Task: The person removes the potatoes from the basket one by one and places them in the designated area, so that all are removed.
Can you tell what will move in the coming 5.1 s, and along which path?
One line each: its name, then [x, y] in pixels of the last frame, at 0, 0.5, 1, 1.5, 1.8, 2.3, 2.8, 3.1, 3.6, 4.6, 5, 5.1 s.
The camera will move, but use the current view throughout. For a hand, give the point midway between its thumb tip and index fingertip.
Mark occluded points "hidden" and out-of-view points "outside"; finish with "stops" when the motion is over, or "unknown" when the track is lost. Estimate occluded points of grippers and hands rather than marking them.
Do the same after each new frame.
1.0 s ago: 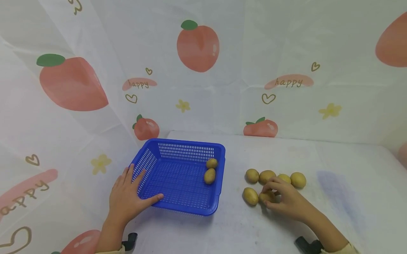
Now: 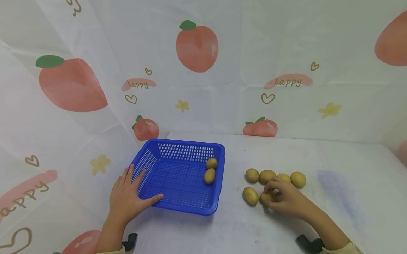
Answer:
right hand: [264, 201] [263, 196] [256, 187] [237, 180] [224, 176] [207, 173] [195, 171] [194, 178] [200, 178] [199, 183] [201, 188] [201, 187]

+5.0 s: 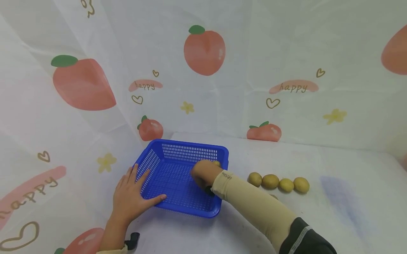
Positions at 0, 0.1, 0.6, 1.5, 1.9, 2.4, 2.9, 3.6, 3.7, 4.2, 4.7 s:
yellow-brown potato: hidden hidden [195, 174] [238, 163] [253, 165] [267, 175] [276, 181] [289, 193] [291, 195] [294, 199] [292, 202]
right hand: [204, 189] [204, 189] [192, 180] [232, 169] [249, 173] [263, 183] [273, 188] [284, 200] [285, 202] [288, 206] [287, 209]

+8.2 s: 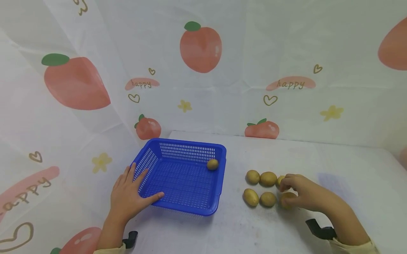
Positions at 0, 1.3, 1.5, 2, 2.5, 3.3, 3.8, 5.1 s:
right hand: [281, 200] [264, 183] [260, 178] [249, 170] [238, 165] [217, 155] [203, 150] [179, 160]

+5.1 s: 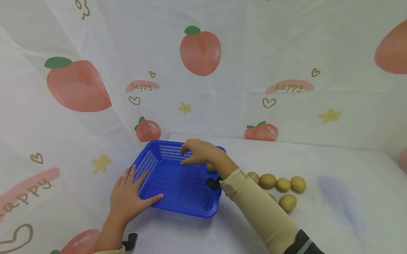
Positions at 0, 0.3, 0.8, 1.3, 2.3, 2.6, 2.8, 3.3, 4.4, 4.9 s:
yellow-brown potato: [211, 167] [211, 167] [211, 167] [211, 167] [198, 168] [194, 168] [193, 166] [192, 172] [216, 168] [233, 169]
right hand: [179, 162] [185, 165] [192, 169] [194, 171] [200, 180] [192, 182] [189, 180] [187, 178] [212, 174] [231, 174]

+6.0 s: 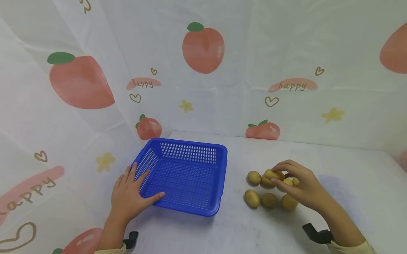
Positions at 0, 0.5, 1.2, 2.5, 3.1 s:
yellow-brown potato: [274, 176] [289, 185] [299, 194] [308, 201] hidden
right hand: [271, 180] [287, 189] [296, 197] [303, 202] unknown

